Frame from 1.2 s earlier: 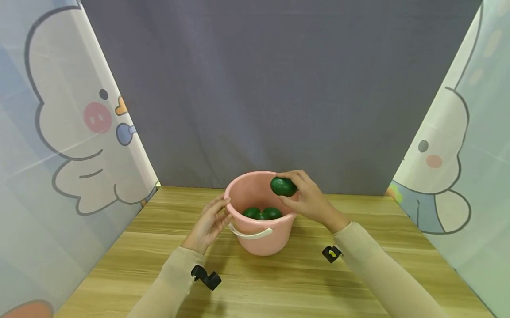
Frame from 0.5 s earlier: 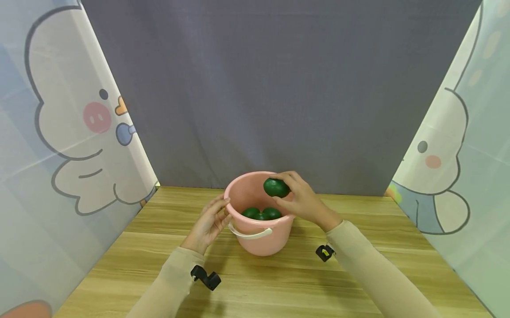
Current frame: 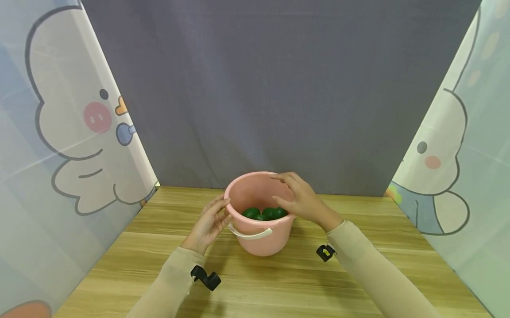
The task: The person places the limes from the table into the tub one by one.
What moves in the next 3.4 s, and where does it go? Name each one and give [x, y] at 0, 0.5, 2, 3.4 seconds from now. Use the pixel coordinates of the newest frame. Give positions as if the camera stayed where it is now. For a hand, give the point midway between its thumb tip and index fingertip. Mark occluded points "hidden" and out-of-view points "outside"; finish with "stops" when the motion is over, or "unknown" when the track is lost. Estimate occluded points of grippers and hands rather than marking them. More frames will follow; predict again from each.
right hand: [272, 190] [273, 192] [294, 200] [312, 211]

